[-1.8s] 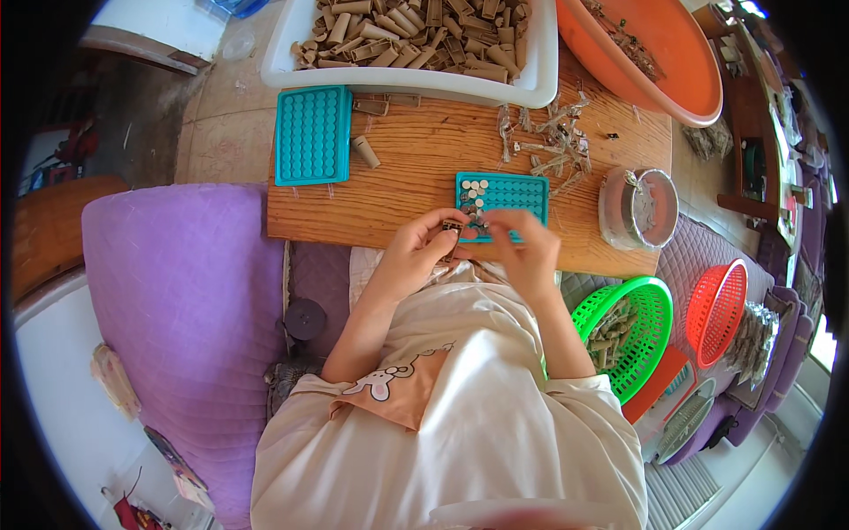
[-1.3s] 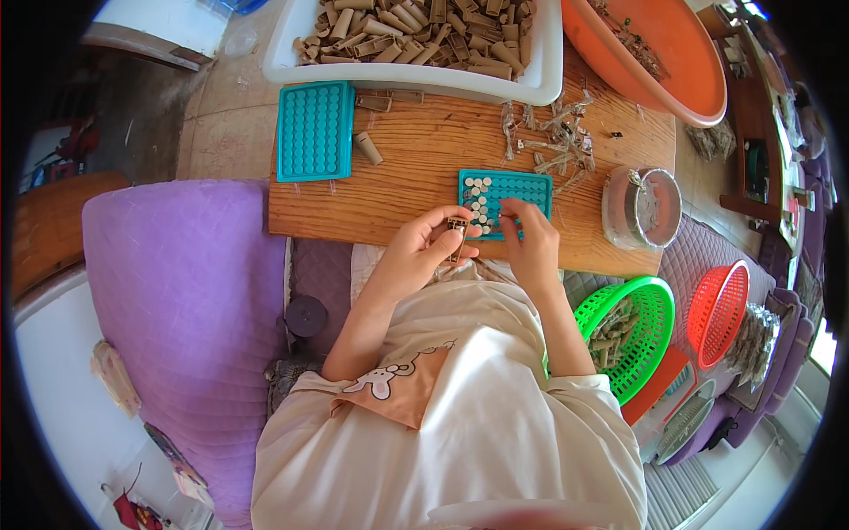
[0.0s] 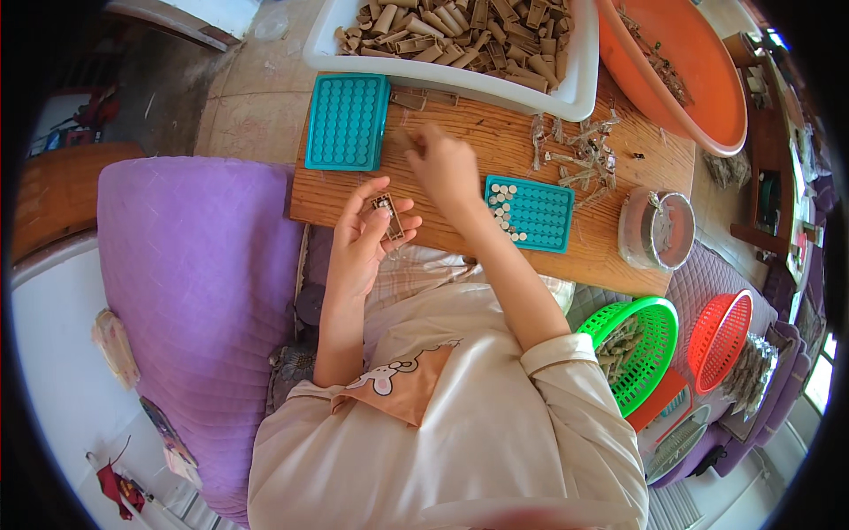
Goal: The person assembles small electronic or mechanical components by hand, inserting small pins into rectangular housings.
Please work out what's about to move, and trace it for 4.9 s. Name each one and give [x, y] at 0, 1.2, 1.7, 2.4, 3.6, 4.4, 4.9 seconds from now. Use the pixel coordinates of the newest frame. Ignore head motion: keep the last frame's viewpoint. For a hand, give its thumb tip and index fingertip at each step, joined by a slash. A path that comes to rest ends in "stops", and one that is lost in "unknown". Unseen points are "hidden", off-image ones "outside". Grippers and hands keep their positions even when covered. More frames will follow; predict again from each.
tan plastic housing half: [387, 217] [529, 231] [505, 207] [543, 229] [547, 255] [542, 258] [533, 254]
tan plastic housing half: [406, 143] [541, 224] [533, 208] [570, 230] [568, 261] [559, 263] [552, 260]
left hand: [384, 208]/[391, 188] [541, 239]/[537, 210] [501, 197]/[521, 184] [542, 223]/[551, 198] [544, 235]/[560, 226] [547, 245]/[557, 238] [537, 242]/[547, 235]
right hand: [414, 160]/[424, 138] [518, 238]/[525, 224] [596, 235]/[599, 224] [667, 220]/[668, 216] [590, 256]/[600, 240] [573, 257]/[576, 252] [563, 256]/[566, 252]

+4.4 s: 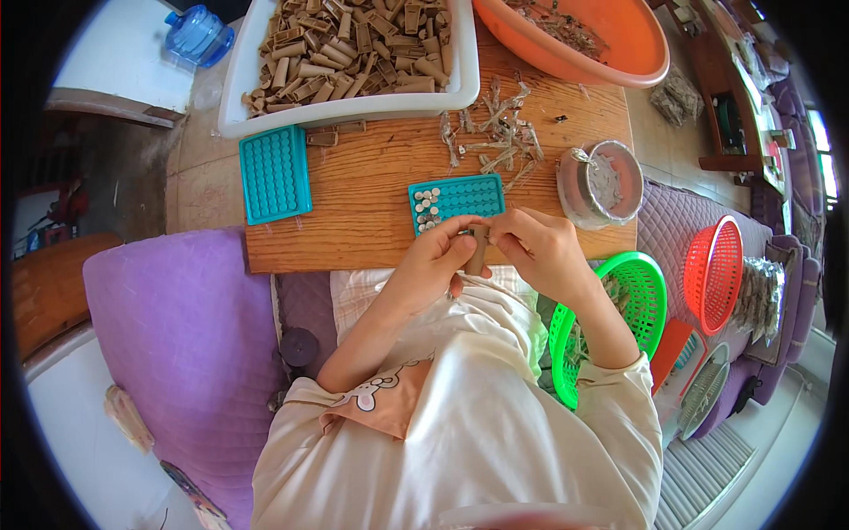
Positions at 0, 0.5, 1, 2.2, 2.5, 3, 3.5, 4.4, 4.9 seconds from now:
tan plastic housing half: [474, 249] [467, 248] [466, 238] [502, 271] hidden hidden hidden hidden hidden
tan plastic housing half: [478, 249] [471, 248] [470, 239] [508, 270] hidden hidden hidden hidden hidden
LED wire string with switch: hidden hidden hidden hidden hidden [534, 142] [556, 164] [544, 169] [550, 163]
left hand: [473, 236]/[486, 226] [465, 235]/[478, 226] [461, 228]/[472, 218] [530, 289]/[524, 248] [559, 289]/[552, 243] [535, 127]/[530, 120] [529, 159]/[523, 138] [403, 34]/[407, 30] [410, 18]/[411, 10]
right hand: [501, 239]/[500, 234] [492, 242]/[492, 236] [489, 235]/[490, 226] [486, 283]/[485, 268] [583, 280]/[575, 266] [621, 314]/[619, 306] [588, 178]/[595, 155] [546, 178]/[557, 162] [548, 178]/[559, 174]

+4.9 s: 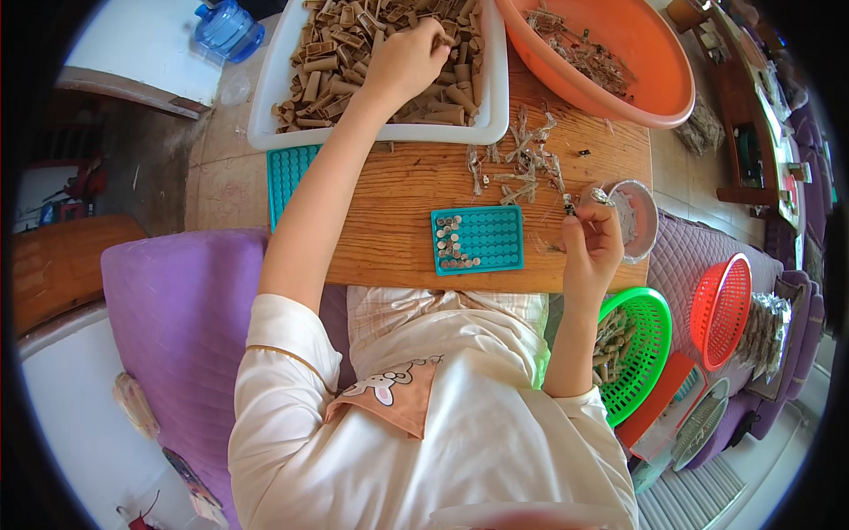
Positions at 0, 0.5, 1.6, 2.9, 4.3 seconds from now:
tan plastic housing half: [442, 41] [499, 198] [487, 238] [428, 229] [427, 268]
LED wire string with switch: [570, 205] [511, 210] [495, 250] [415, 221] [424, 255]
left hand: [445, 43]/[446, 34] [497, 207]/[519, 180] [497, 274]/[506, 221] [413, 227]/[432, 200] [430, 261]/[435, 239]
right hand: [567, 219]/[579, 216] [512, 222]/[523, 223] [503, 264]/[513, 260] [469, 259]/[478, 220] [441, 261]/[438, 254]

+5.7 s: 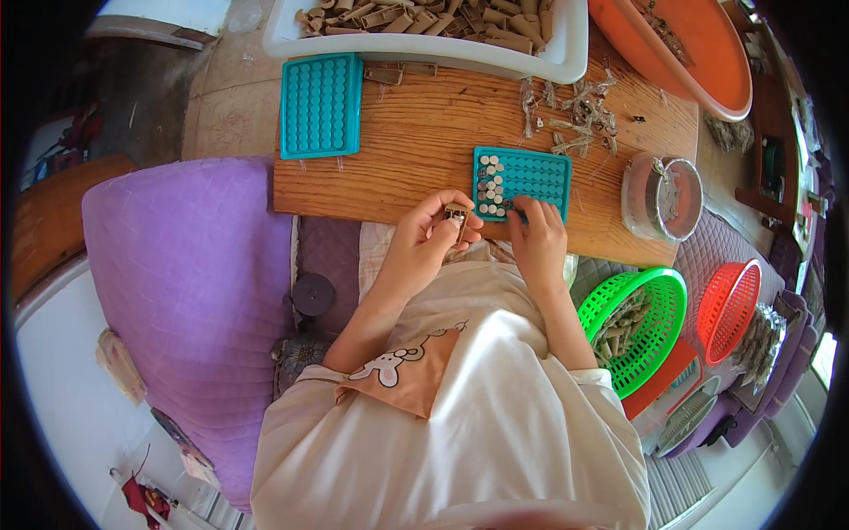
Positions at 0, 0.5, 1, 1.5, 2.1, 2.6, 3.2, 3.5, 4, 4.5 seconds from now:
tan plastic housing half: [455, 224] [482, 234] [455, 230] [397, 200] [483, 202] [519, 210] [524, 216] [533, 225] [528, 224] [511, 199]
tan plastic housing half: [383, 76] [383, 76] [383, 76] [434, 111] [525, 192] [538, 217] [548, 227] [549, 231] [541, 226] [528, 201]
LED wire string with switch: [455, 215] [484, 226] [454, 222] [392, 184] [477, 190] hidden hidden hidden hidden hidden
left hand: [453, 218]/[468, 203] [482, 236]/[494, 216] [456, 229]/[466, 214] [397, 188]/[398, 166] [468, 195]/[477, 162] [525, 235]/[526, 183] [529, 238]/[532, 188] [540, 254]/[543, 201] [547, 241]/[542, 213] [498, 189]/[532, 186]
right hand: [516, 215]/[522, 200] [501, 233]/[511, 229] [470, 224]/[464, 189] [379, 85]/[378, 68] [539, 214]/[547, 195] [528, 239]/[545, 222] [526, 242]/[541, 229] [529, 248]/[549, 232] [497, 245]/[502, 233] [683, 203]/[686, 192]

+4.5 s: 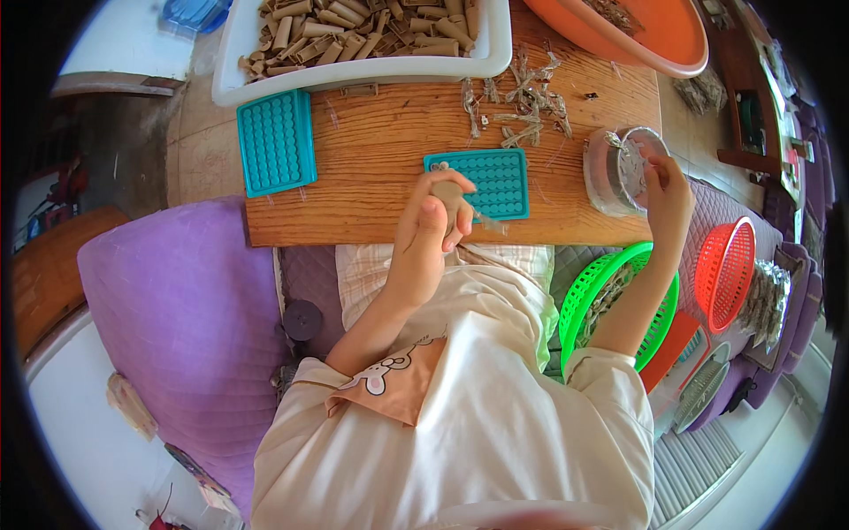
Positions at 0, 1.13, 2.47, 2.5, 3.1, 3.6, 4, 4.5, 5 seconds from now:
tan plastic housing half: [444, 205] [498, 242] [493, 244] [495, 246] [488, 244] [518, 254] hidden hidden hidden
tan plastic housing half: [451, 205] [504, 243] [498, 246] [500, 248] [494, 247] [521, 257] hidden hidden hidden
LED wire string with switch: hidden hidden hidden hidden hidden hidden hidden [580, 162] [512, 232]
left hand: [426, 199]/[467, 188] [483, 219]/[519, 215] [489, 227]/[519, 218] [487, 228]/[519, 220] [488, 231]/[509, 215] [522, 239]/[536, 235] [577, 169]/[571, 141] [588, 178]/[581, 157] [511, 232]/[505, 219]
right hand: [648, 170]/[649, 158] [537, 232]/[542, 220] [533, 236]/[537, 235] [533, 239]/[539, 238] [517, 236]/[519, 235] [537, 248]/[532, 232] [654, 297]/[660, 293] [687, 267]/[694, 255] [514, 187]/[538, 154]

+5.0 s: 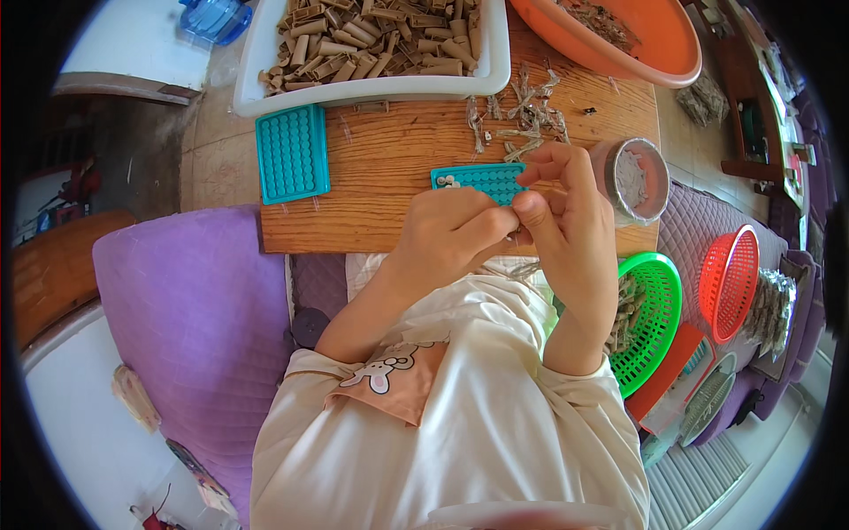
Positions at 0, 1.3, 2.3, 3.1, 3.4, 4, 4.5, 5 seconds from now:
tan plastic housing half: hidden hidden hidden hidden hidden [402, 4] [496, 149] [491, 158]
LED wire string with switch: [513, 236] [498, 233] [517, 208] [539, 187] [529, 191] [552, 189] [521, 151] [506, 169]
left hand: [513, 237]/[507, 224] [481, 248]/[485, 239] [492, 216]/[508, 192] [404, 39]/[402, 37] [401, 43]/[402, 37] [417, 26]/[407, 5] [490, 153]/[510, 128] [495, 175]/[503, 140]
right hand: [514, 192]/[538, 162] [516, 241]/[505, 215] [514, 226]/[520, 199] [534, 200]/[543, 177] [525, 203]/[532, 181] [544, 200]/[550, 178] [524, 167]/[534, 154] [510, 182]/[519, 175]

